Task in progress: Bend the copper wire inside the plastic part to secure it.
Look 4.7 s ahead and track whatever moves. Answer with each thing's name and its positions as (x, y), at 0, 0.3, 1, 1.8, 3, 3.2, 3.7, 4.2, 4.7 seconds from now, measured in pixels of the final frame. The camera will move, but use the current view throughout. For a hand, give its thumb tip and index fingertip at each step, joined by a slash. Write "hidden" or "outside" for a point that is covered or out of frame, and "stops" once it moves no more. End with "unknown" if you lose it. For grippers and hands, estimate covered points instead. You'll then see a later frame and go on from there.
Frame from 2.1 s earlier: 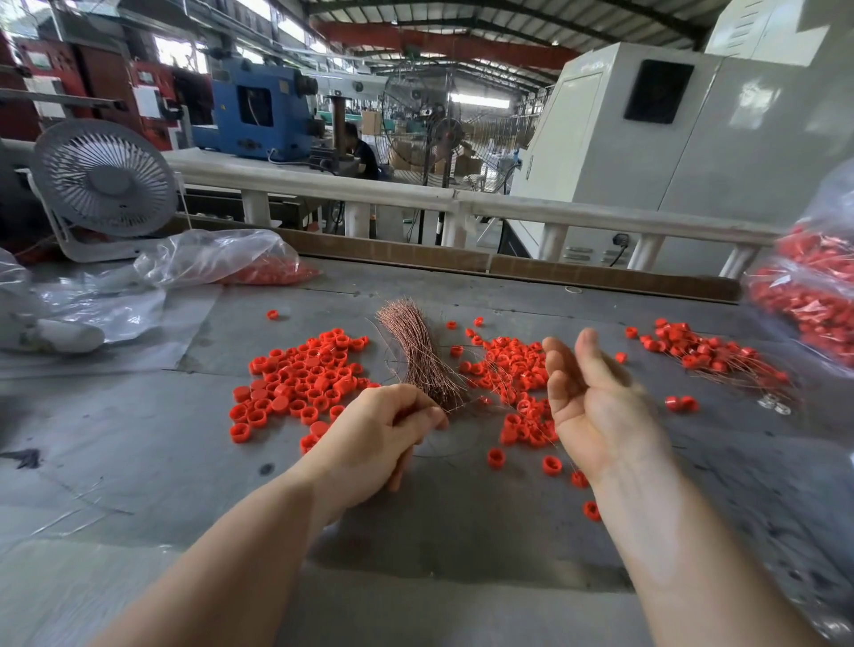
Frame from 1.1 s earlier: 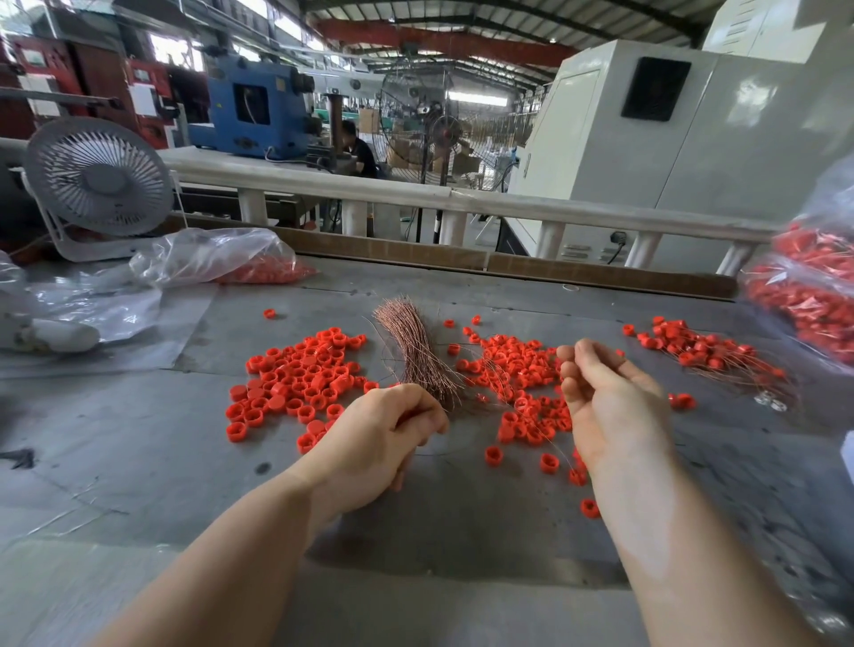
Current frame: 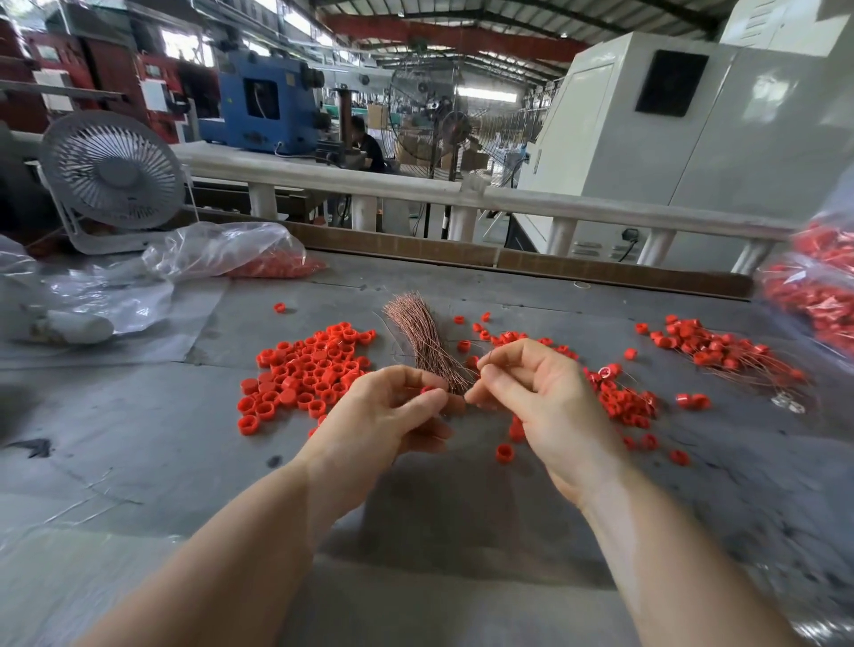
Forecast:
red plastic cup-shaped cap: (428, 391) (430, 381) (445, 380) (442, 376) (443, 372) (443, 375) stops
thin copper wire: (458, 396) (455, 377) (460, 377) (458, 375) (459, 371) (459, 373) (458, 380) stops
left hand: (442, 394)/(451, 391) (440, 388)/(453, 374) (438, 391)/(459, 368) (438, 392)/(447, 367) (439, 388)/(451, 361) (439, 394)/(450, 365) (443, 398)/(456, 369) stops
right hand: (479, 365)/(476, 368) (467, 374)/(456, 376) (464, 375)/(460, 380) (463, 375)/(459, 379) (465, 373)/(461, 377) (464, 374)/(460, 381) (458, 378)/(455, 387) stops

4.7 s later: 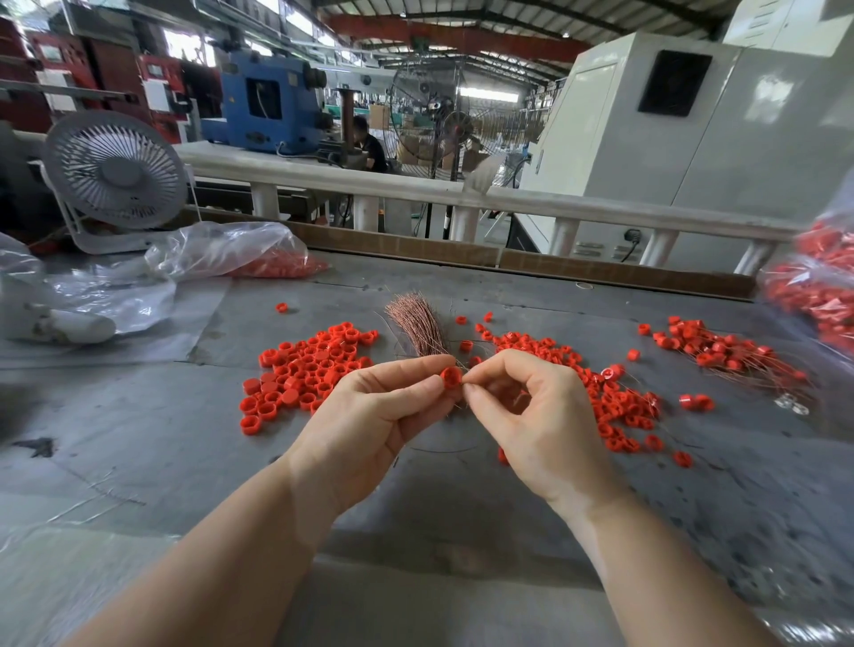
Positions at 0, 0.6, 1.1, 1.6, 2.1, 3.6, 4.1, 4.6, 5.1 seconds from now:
red plastic cup-shaped cap: (451, 378) (448, 367) (449, 369) (451, 372) (469, 401) hidden (474, 412) (474, 423) hidden
thin copper wire: (463, 382) (467, 374) (469, 367) (481, 361) (501, 362) hidden (486, 388) (484, 386) (478, 370)
left hand: (440, 389)/(460, 366) (438, 384)/(456, 354) (438, 381)/(457, 351) (444, 381)/(463, 356) (462, 403)/(488, 394) (420, 392)/(422, 375) (478, 416)/(487, 409) (468, 426)/(483, 418) (442, 405)/(449, 393)
right hand: (461, 382)/(456, 389) (471, 378)/(465, 377) (479, 367)/(469, 367) (494, 351)/(486, 355) (501, 349)/(498, 349) (586, 326)/(590, 319) (549, 332)/(555, 326) (560, 326)/(570, 319) (576, 325)/(582, 318)

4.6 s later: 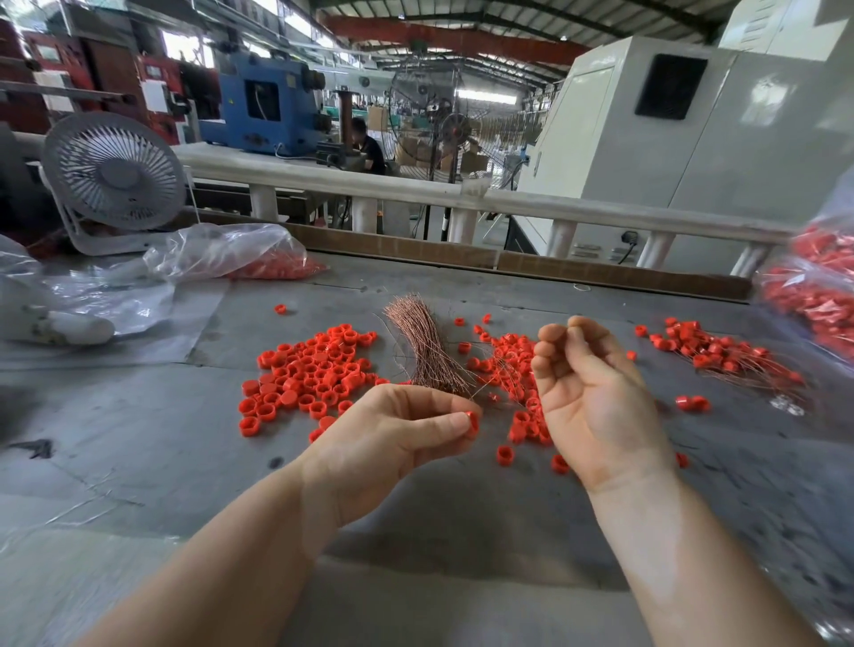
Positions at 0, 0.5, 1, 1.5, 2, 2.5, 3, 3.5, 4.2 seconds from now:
red plastic cup-shaped cap: (472, 424) hidden hidden hidden (442, 389) (448, 382) (450, 382) (447, 386) (445, 377)
thin copper wire: (482, 387) (476, 372) (482, 379) (485, 383) (478, 369) (461, 383) (462, 386) (456, 392) (460, 384)
left hand: (466, 427)/(481, 419) (440, 406)/(447, 394) (411, 402)/(417, 396) (413, 396)/(416, 394) (440, 394)/(448, 376) (441, 393)/(458, 372) (442, 395)/(459, 375) (437, 394)/(453, 379) (437, 395)/(458, 368)
right hand: (558, 328)/(567, 321) (574, 327)/(579, 320) (547, 361)/(536, 359) (549, 368)/(534, 369) (511, 356)/(492, 358) (463, 380)/(453, 386) stops

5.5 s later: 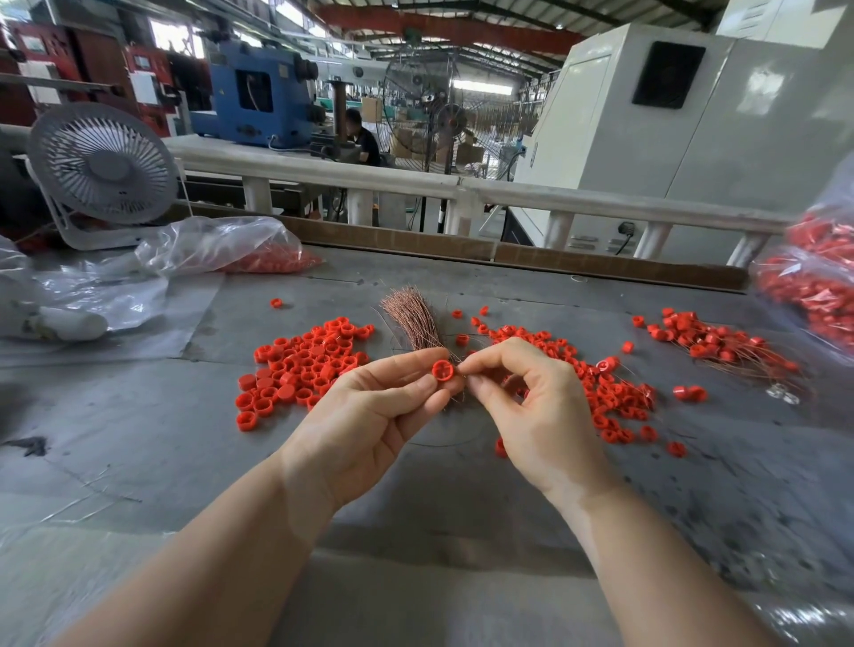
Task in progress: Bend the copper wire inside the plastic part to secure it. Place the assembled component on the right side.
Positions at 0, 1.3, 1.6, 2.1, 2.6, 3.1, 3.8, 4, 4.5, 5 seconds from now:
red plastic cup-shaped cap: (443, 370) (452, 372) (454, 374) (420, 345) (439, 376) (441, 380) stops
thin copper wire: (458, 375) (468, 382) (463, 397) (452, 361) (475, 420) (449, 444) (436, 448) (436, 448) (444, 458) (443, 455)
left hand: (433, 389)/(454, 358) (443, 387)/(465, 361) (446, 389)/(468, 364) (414, 364)/(429, 335) (435, 388)/(446, 368) (437, 392)/(448, 371) (441, 397)/(458, 374) stops
right hand: (467, 375)/(453, 374) (451, 392)/(465, 377) (455, 400)/(463, 388) (465, 369)/(470, 373) (537, 379)/(527, 378) (512, 387)/(500, 377) (504, 385)/(496, 390) (503, 386)/(497, 390) (491, 367)/(495, 352) (491, 367)/(480, 343)

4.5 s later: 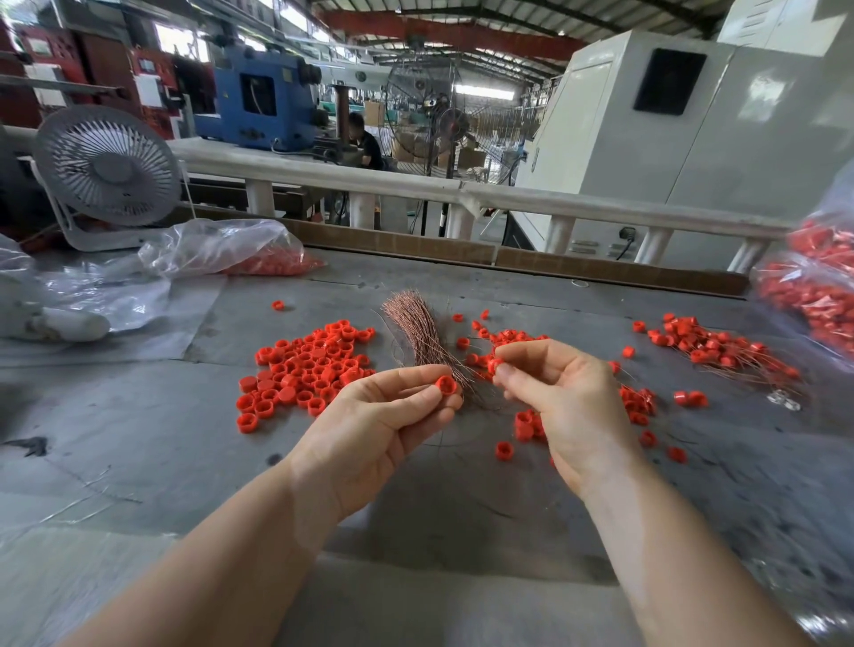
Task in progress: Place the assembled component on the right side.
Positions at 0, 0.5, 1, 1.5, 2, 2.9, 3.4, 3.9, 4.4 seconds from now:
red plastic insert plug: (494, 367) (485, 364) (493, 360) (498, 357) (493, 359) (453, 371) stops
left hand: (441, 400)/(458, 380) (441, 397)/(459, 376) (440, 398)/(457, 378) (440, 396)/(457, 374) (438, 398)/(455, 376) (435, 388)/(452, 369) stops
right hand: (490, 370)/(494, 355) (489, 370)/(478, 346) (489, 370)/(485, 347) (488, 359)/(488, 344) (491, 368)/(494, 347) (450, 373)/(449, 371) (451, 381)/(447, 377) stops

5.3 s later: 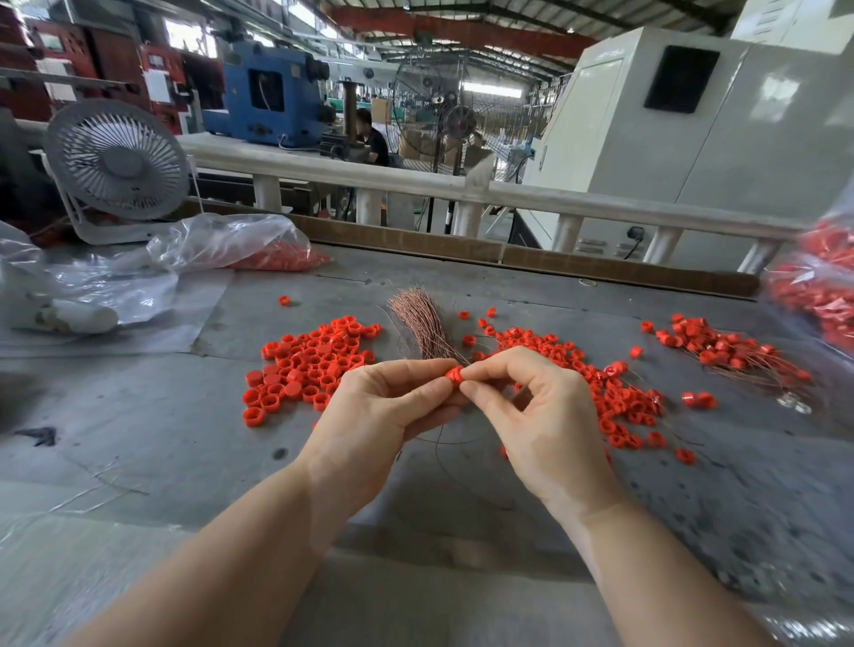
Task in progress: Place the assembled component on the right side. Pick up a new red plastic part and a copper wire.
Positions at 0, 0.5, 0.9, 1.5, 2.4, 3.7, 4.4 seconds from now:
thin copper wire: (439, 459) (438, 457) (438, 456) (433, 456) (431, 456) (425, 459) (446, 423)

